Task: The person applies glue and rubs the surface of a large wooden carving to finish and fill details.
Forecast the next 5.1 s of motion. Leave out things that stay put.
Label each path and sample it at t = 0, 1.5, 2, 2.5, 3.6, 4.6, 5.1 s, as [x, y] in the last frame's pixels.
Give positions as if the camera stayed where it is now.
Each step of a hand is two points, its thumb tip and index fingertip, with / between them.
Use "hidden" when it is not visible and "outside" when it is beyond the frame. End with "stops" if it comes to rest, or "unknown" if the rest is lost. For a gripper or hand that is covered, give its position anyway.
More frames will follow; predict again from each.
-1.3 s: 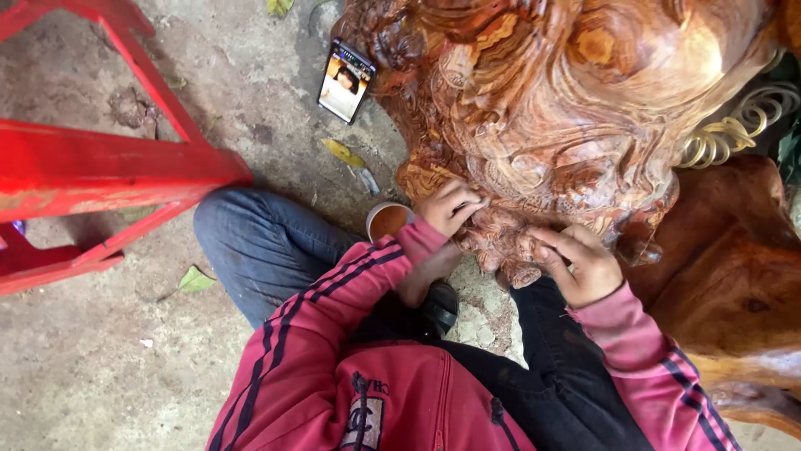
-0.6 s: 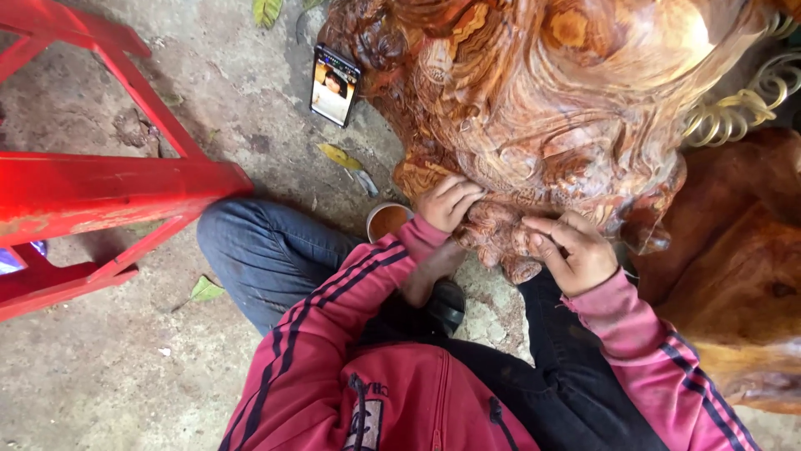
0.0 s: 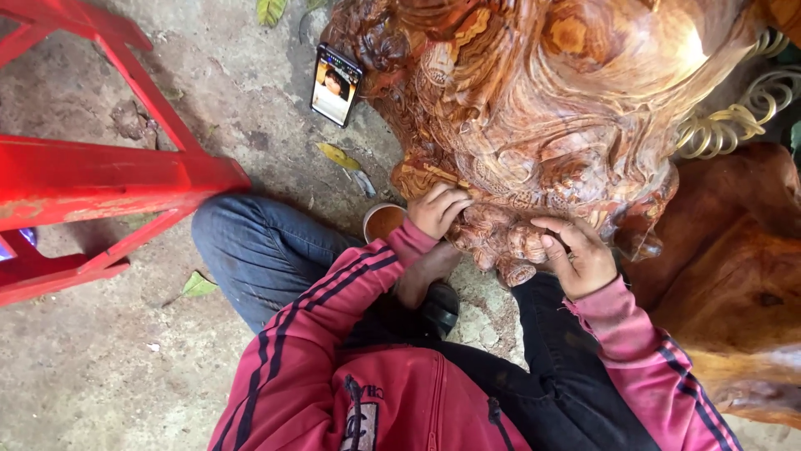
left hand: [467, 203]/[468, 197] [460, 204]/[461, 202] [466, 203]/[469, 201] [468, 199]/[469, 197] [453, 175]/[452, 181] [465, 176]/[465, 180] [454, 175]/[455, 178]

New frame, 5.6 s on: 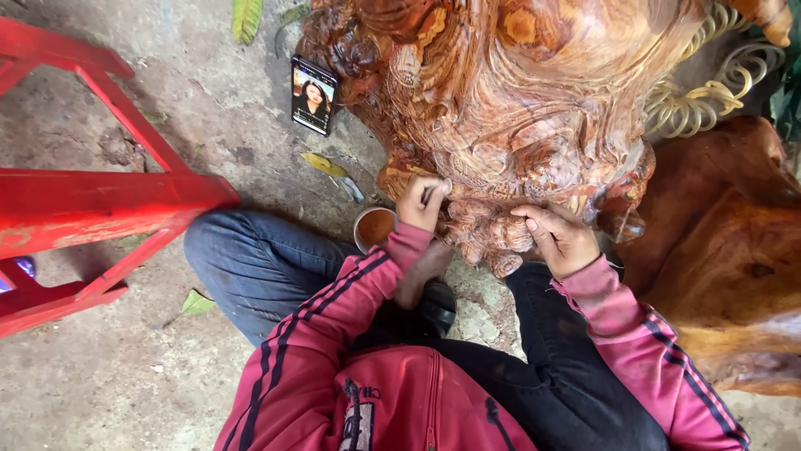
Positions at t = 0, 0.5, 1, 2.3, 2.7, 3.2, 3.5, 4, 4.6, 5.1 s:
folded brown sandpaper strip: [433, 193] [438, 199] [432, 187] [434, 201] [434, 200] [434, 256] [435, 290] stops
left hand: [443, 186]/[442, 184] [453, 195]/[450, 192] [442, 179]/[441, 177] [447, 196]/[446, 192] [445, 194]/[444, 190] [435, 284]/[433, 277] [437, 255]/[447, 276] [389, 225]/[388, 230] [385, 226]/[383, 230] [380, 231]/[379, 232]

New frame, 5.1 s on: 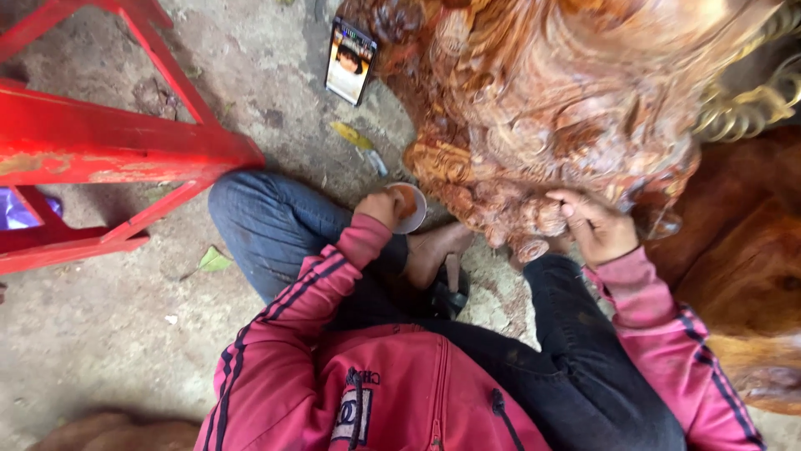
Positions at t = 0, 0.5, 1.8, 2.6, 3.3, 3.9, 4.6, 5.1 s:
small white glue bottle with nozzle: hidden hidden hidden hidden hidden [621, 252] [633, 264] [644, 266]
left hand: [397, 205]/[396, 206] [399, 199]/[396, 202] [455, 172]/[454, 172] [476, 161]/[465, 161] [456, 148]/[458, 152] [412, 173]/[412, 177] [385, 226]/[383, 219] [405, 245]/[403, 239]
right hand: [564, 205]/[551, 191] [570, 203]/[557, 191] [566, 201]/[553, 187] [566, 199]/[552, 186] [573, 209]/[561, 192] [640, 288]/[629, 292] [615, 252]/[639, 257] [630, 259]/[664, 265]

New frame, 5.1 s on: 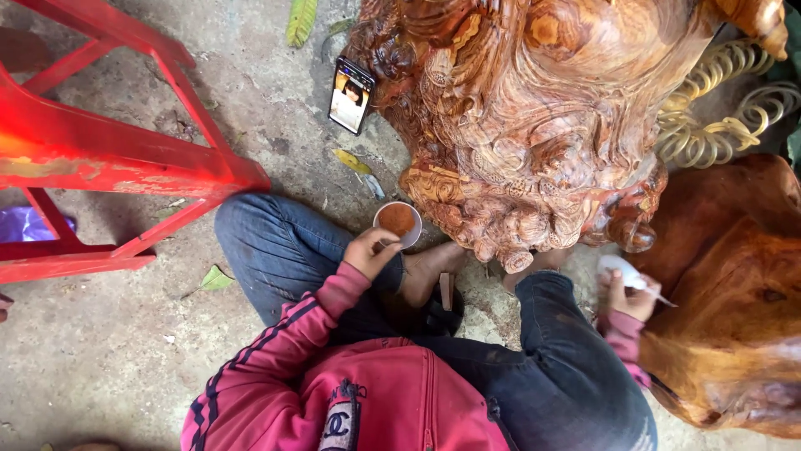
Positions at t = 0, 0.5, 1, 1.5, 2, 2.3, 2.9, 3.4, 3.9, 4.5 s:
small white glue bottle with nozzle: [622, 272] [498, 273] [408, 217] [409, 202] [419, 197] stops
left hand: [399, 247]/[398, 242] [486, 292]/[490, 258] [408, 218]/[407, 206] [425, 211]/[413, 193] [434, 209]/[421, 190] [435, 208]/[421, 190] [436, 206]/[423, 190] [435, 206]/[424, 191] [439, 206]/[428, 191] [433, 204]/[422, 187]
right hand: [609, 268]/[641, 273] [495, 289]/[503, 262] [494, 266]/[483, 237] [500, 240]/[490, 226] [505, 234]/[492, 224] [505, 234]/[491, 223] [505, 233]/[491, 223] [505, 234]/[491, 223] [505, 234]/[490, 223] [499, 231]/[489, 222]

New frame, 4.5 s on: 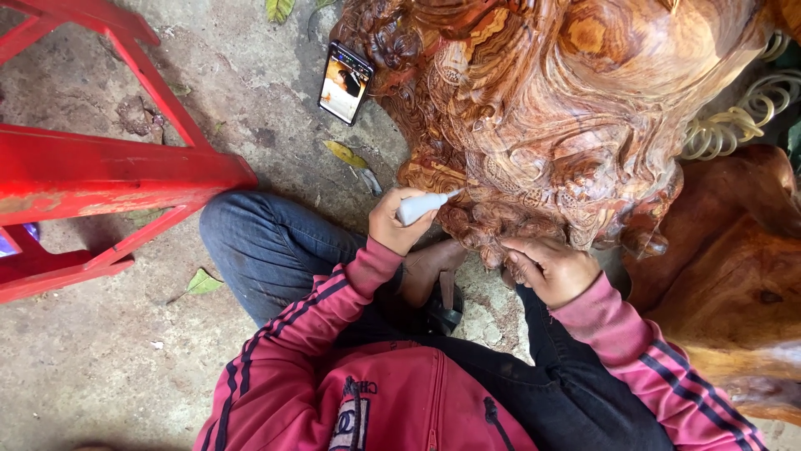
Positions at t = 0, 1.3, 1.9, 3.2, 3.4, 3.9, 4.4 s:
small white glue bottle with nozzle: [421, 207] [432, 200] [406, 221] [401, 245] [408, 235] [408, 196] [421, 196]
left hand: [436, 213]/[424, 195] [448, 208]/[430, 197] [419, 223]/[399, 218] [408, 245]/[397, 238] [415, 235]/[402, 230] [421, 199]/[401, 190] [436, 196]/[417, 189]
right hand: [512, 251]/[501, 240] [515, 254]/[501, 247] [513, 255]/[503, 229] [559, 253]/[562, 255] [557, 242]/[555, 239] [532, 244]/[533, 242] [527, 247]/[530, 244]

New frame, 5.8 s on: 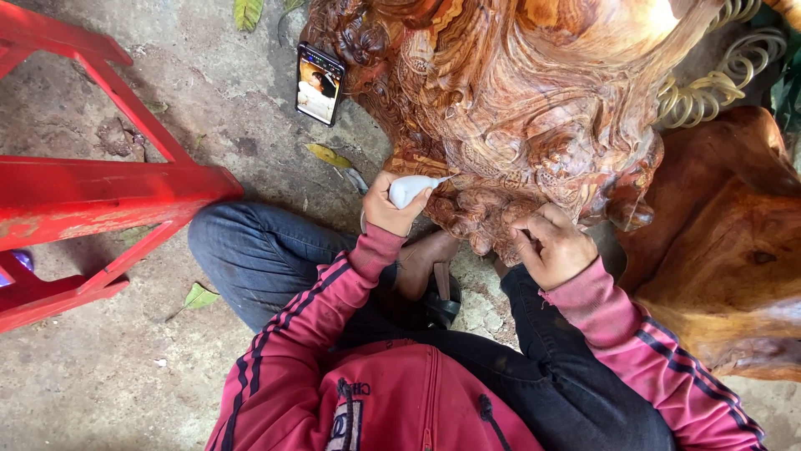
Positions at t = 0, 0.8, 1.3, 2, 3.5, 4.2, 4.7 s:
small white glue bottle with nozzle: [411, 189] [408, 189] [403, 187] [346, 201] [299, 175] stops
folded brown sandpaper strip: [442, 279] [442, 279] [442, 279] [442, 279] hidden [447, 186] [448, 181]
left hand: [432, 190]/[410, 186] [428, 190]/[406, 187] [425, 187]/[403, 183] [361, 210]/[343, 179] [451, 288]/[452, 285] [454, 191]/[460, 185] [456, 183]/[461, 181]

